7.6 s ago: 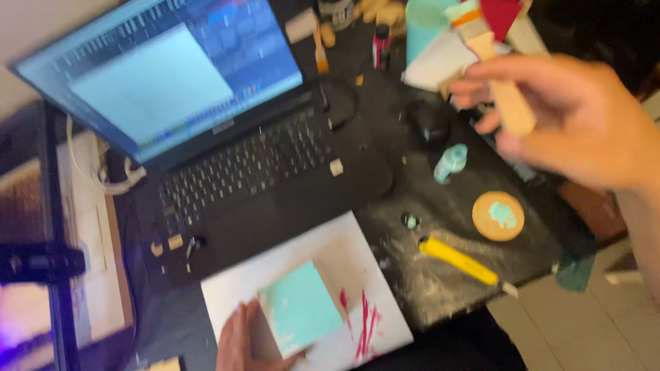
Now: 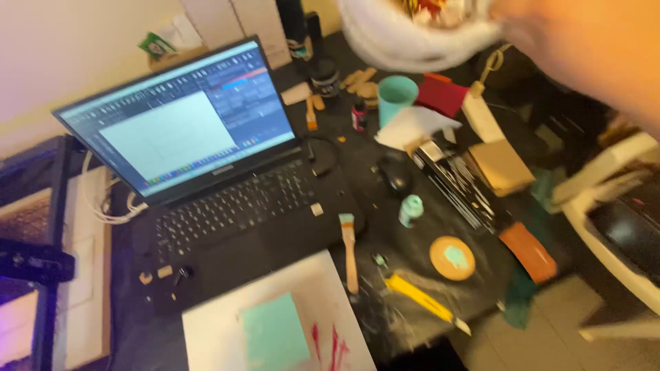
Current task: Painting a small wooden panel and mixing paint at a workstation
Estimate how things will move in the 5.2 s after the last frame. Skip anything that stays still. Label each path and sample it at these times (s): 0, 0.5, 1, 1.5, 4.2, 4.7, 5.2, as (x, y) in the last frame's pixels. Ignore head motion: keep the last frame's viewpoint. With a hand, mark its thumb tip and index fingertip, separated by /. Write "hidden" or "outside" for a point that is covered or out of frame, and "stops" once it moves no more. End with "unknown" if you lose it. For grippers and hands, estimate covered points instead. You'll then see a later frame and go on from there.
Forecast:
small waste bin with white bag liner: (421, 26) outside outside outside (434, 12) (434, 12) hidden
turquoise plastic cup: (396, 100) (396, 100) (396, 100) (396, 100) (396, 100) (416, 77) (494, 304)
left hand: (169, 370)/(177, 361) outside/(423, 318) outside/(514, 358) outside/(521, 354) (391, 102)/(404, 60) (425, 117)/(427, 31) (512, 332)/(501, 279)
right hand: (509, 28)/(515, 30) outside outside outside unknown

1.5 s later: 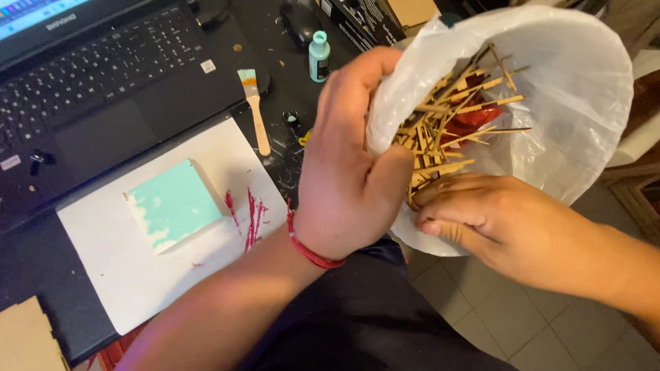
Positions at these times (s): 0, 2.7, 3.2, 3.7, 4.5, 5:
small waste bin with white bag liner: (500, 129) outside outside hidden hidden hidden
turquoise plastic cup: outside outside outside (385, 51) (370, 131) (371, 86)
left hand: (390, 153)/(405, 68) outside outside (405, 93)/outside (372, 146)/(362, 105) (368, 124)/(378, 23)

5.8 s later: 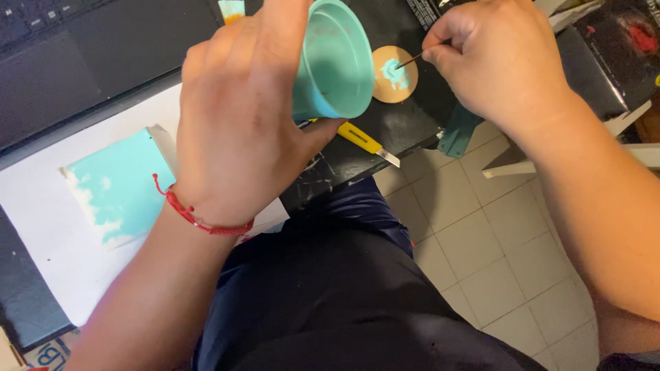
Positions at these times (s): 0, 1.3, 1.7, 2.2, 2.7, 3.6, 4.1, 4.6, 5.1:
turquoise plastic cup: (330, 62) (413, 99) (417, 52) (362, 48) (357, 51) (409, 65) (369, 55) (359, 50) (368, 55)
thin wooden stick: (415, 58) (504, 211) (442, 43) (426, 57) (421, 56) (409, 69) (440, 47) (423, 58) (473, 24)
left hand: (341, 107)/(303, 12) (374, 83)/outside (390, 111)/outside (381, 93)/outside (376, 100)/outside (392, 101)/outside (366, 103)/outside (375, 103)/outside (364, 105)/outside
right hand: (438, 52)/(430, 51) (434, 74)/(447, 97) (474, 34)/(481, 43) (453, 51)/(452, 54) (447, 49)/(446, 52) (418, 61)/(423, 69) (470, 40)/(472, 45) (449, 55)/(447, 59) (514, 20)/(518, 25)

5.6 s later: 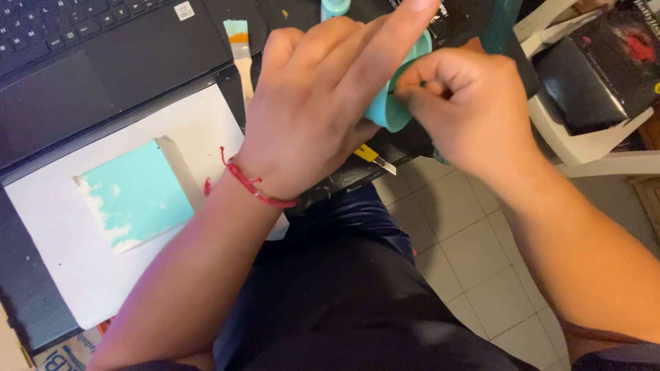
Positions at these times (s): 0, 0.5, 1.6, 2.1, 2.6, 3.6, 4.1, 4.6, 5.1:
turquoise plastic cup: (394, 88) (371, 66) (386, 86) (387, 75) (349, 61) outside outside outside hidden
thin wooden stick: (394, 93) (444, 48) (397, 71) (402, 74) (407, 78) (397, 76) (401, 78) (407, 70) (397, 76)
left hand: (339, 98)/(412, 7) (358, 110)/outside (349, 110)/(396, 8) (369, 108)/(394, 3) (356, 105)/(333, 4) outside outside unknown
right hand: (409, 86)/(413, 102) (475, 42)/(478, 48) (413, 63)/(420, 76) (423, 65)/(429, 68) (431, 72)/(432, 75) (410, 73)/(410, 75) (411, 73)/(409, 77) (417, 61)/(414, 68) (407, 68)/(406, 72)

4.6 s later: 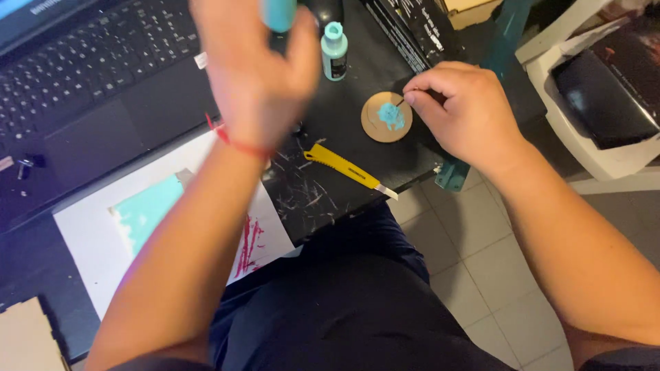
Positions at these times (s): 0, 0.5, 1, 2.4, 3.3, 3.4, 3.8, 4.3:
thin wooden stick: (401, 102) (392, 106) (389, 110) (394, 99) (393, 126) (395, 125) (393, 122) (391, 110)
right hand: (410, 93)/(408, 99) (402, 99)/(401, 103) (397, 104)/(397, 109) (397, 95)/(392, 100) (393, 126)/(392, 125) (394, 125)/(393, 124) (393, 127)/(394, 125) (396, 107)/(395, 109)

